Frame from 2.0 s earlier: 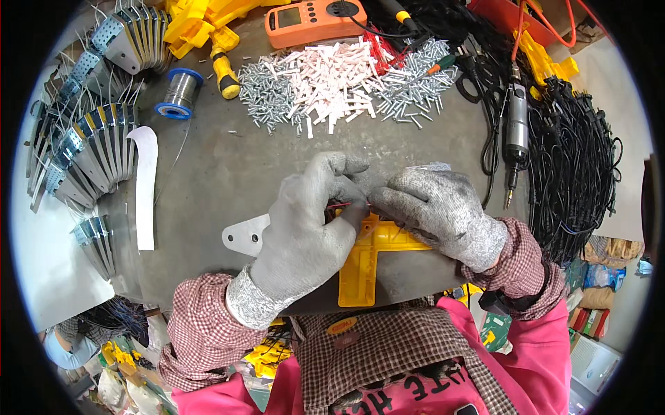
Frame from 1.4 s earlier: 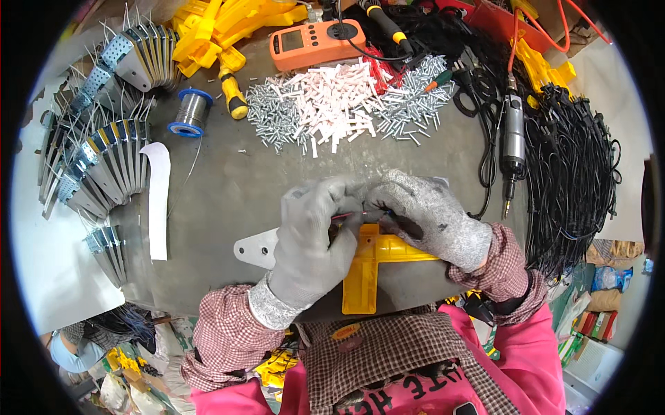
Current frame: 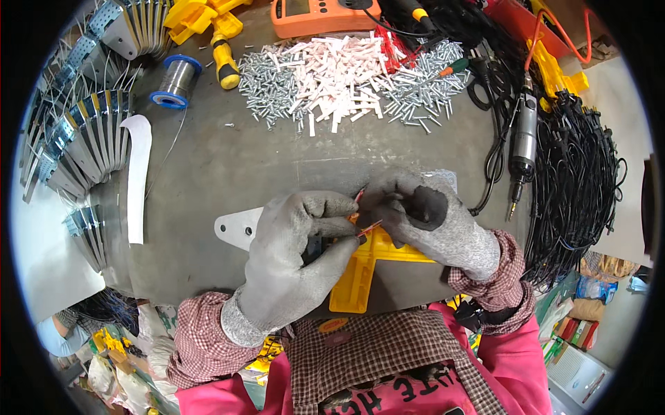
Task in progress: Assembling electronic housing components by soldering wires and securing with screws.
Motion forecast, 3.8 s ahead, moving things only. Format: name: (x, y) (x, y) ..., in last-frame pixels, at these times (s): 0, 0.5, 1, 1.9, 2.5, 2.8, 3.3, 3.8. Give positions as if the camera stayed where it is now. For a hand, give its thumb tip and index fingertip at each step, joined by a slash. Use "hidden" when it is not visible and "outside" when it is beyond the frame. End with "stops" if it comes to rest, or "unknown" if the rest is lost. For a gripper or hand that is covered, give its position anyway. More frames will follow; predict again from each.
yellow housing with metal heating plate: (355, 243) (353, 244) (346, 237) (343, 233) (356, 234) (358, 232) (354, 234) (353, 228)
black power cord: (489, 187) (488, 183) (487, 180) (489, 187) (491, 187) (493, 188) (495, 177) (464, 209)
left hand: (339, 241)/(337, 215) (344, 237)/(344, 222) (351, 241)/(352, 209) (350, 246)/(375, 227) (348, 218)/(361, 185) (349, 218)/(358, 183) (332, 224)/(351, 195) (137, 271)/(139, 258)
right hand: (380, 222)/(360, 199) (376, 229)/(366, 210) (370, 236)/(363, 217) (385, 237)/(371, 204) (381, 226)/(368, 196) (390, 229)/(371, 203) (387, 219)/(387, 206) (462, 79)/(457, 57)

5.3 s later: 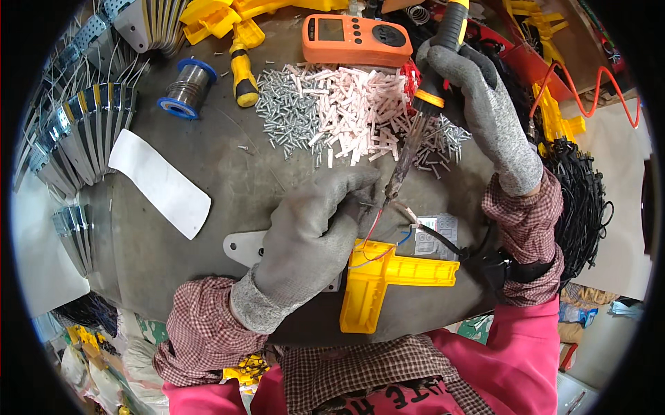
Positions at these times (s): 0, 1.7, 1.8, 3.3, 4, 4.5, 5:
black power cord: (468, 251) (468, 251) (468, 251) (464, 236) (527, 207) (504, 223) (506, 222)
black and yellow soldering iron: (428, 99) (457, 133) (457, 133) (466, 5) (449, 60) stops
left hand: (346, 208)/(368, 179) (366, 247)/(394, 209) (365, 246)/(394, 209) (438, 229)/(434, 210) (424, 260)/(431, 254) (357, 259)/(370, 248) (351, 282)/(368, 273)
right hand: (438, 52)/(412, 54) (466, 88)/(444, 93) (467, 88)/(445, 93) (438, 17)/(447, 10) (456, 251)/(442, 224) (418, 258)/(408, 251) (403, 219)/(408, 212)

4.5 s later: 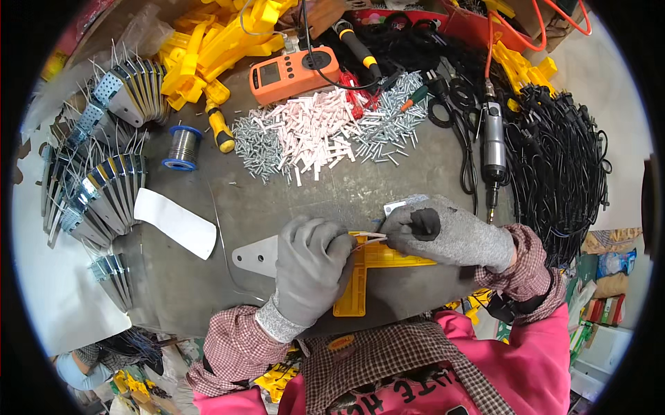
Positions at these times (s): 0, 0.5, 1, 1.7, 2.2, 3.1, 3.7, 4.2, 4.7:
yellow housing with metal heating plate: (352, 255) (349, 254) (346, 259) (337, 257) (334, 240) (335, 239) (330, 246) (329, 237) (304, 237)
black power cord: (471, 187) (473, 186) (473, 191) (457, 225) (457, 225) (457, 225) (457, 225) (427, 197) (407, 189)
green and orange screwdriver: (408, 104) (408, 104) (408, 104) (440, 133) (469, 163) (383, 237) (364, 117) (388, 137) (388, 137)
left hand: (344, 254)/(347, 241) (341, 274)/(350, 262) (345, 257)/(362, 246) (333, 277)/(345, 259) (348, 283)/(342, 246) (357, 278)/(338, 241) (338, 249)/(335, 211) (353, 240)/(341, 171) (249, 228)/(258, 223)
right hand: (394, 241)/(389, 238) (374, 210)/(381, 203) (369, 215)/(369, 199) (407, 126)/(395, 110) (467, 168)/(458, 148) (361, 257)/(341, 231) (388, 178)/(384, 132) (433, 214)/(423, 195) (423, 199)/(414, 179)

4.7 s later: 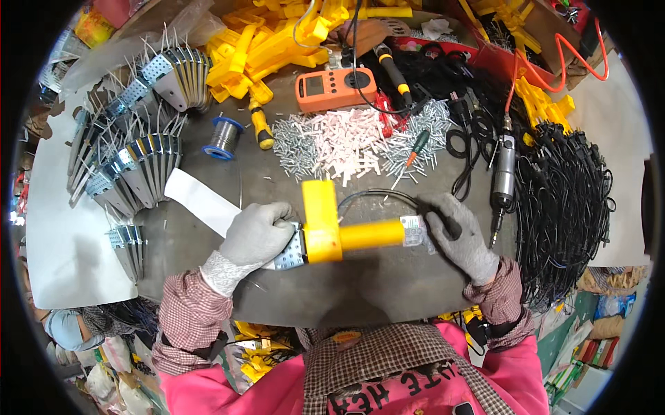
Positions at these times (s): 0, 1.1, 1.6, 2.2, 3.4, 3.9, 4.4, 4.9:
yellow housing with metal heating plate: (323, 239) (344, 247) (346, 246) (347, 244) (338, 245) (344, 243) (351, 242) (354, 247)
black power cord: (423, 206) (429, 215) (438, 220) (438, 203) (438, 205) (437, 205) (433, 199) (433, 199)
black and yellow soldering iron: (402, 88) (402, 88) (402, 88) (402, 88) (402, 88) (402, 88) (400, 77) (427, 216)
left hand: (277, 223)/(284, 220) (344, 274)/(336, 251) (343, 248)/(349, 224) (344, 257)/(344, 217) (356, 293)/(353, 266) (376, 302)/(357, 258) (380, 302)/(360, 262) (377, 307)/(360, 272)
right hand: (436, 218)/(430, 199) (430, 227)/(427, 211) (428, 232)/(419, 214) (382, 251)/(364, 233) (373, 254)/(345, 230) (379, 249)/(348, 236) (399, 76)/(386, 49) (456, 211)/(466, 205)

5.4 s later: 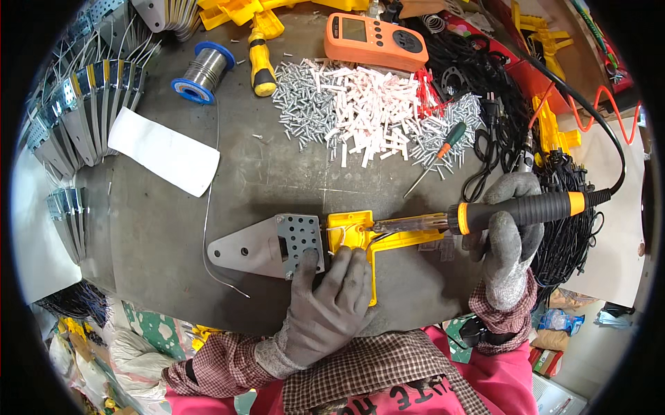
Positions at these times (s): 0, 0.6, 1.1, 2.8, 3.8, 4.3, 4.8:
yellow housing with metal heating plate: (349, 238) (349, 236) (345, 236) (325, 234) (336, 222) stops
black and yellow soldering iron: (463, 218) (452, 226) (451, 243) (469, 71) stops
yellow plastic housing cover: hidden hidden hidden hidden (492, 146) (522, 231) (444, 250)
left hand: (370, 305)/(361, 266) (369, 309)/(355, 270) (369, 308)/(356, 270) (351, 295)/(345, 261) (360, 299)/(354, 255) stops
right hand: (488, 215)/(491, 198) (465, 233)/(477, 212) (462, 250)/(476, 226) outside (516, 163)/(507, 139) (484, 224)/(487, 196) (450, 237)/(455, 207)

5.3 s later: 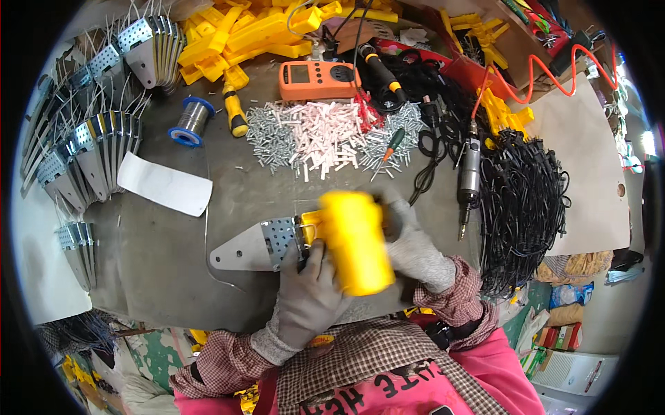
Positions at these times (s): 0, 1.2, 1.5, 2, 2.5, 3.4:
yellow plastic housing cover: (355, 242) (324, 241) (324, 241) (324, 241) (324, 241) (323, 259)
left hand: (350, 294)/(338, 260) (255, 150)/(255, 142) (249, 157)/(259, 142) (305, 300)/(320, 291) (269, 158)/(247, 138) (369, 205)/(366, 196)
right hand: (363, 232)/(362, 199) (278, 136)/(281, 129) (290, 131)/(289, 121) (365, 290)/(358, 283) (273, 146)/(267, 133) (383, 235)/(382, 225)

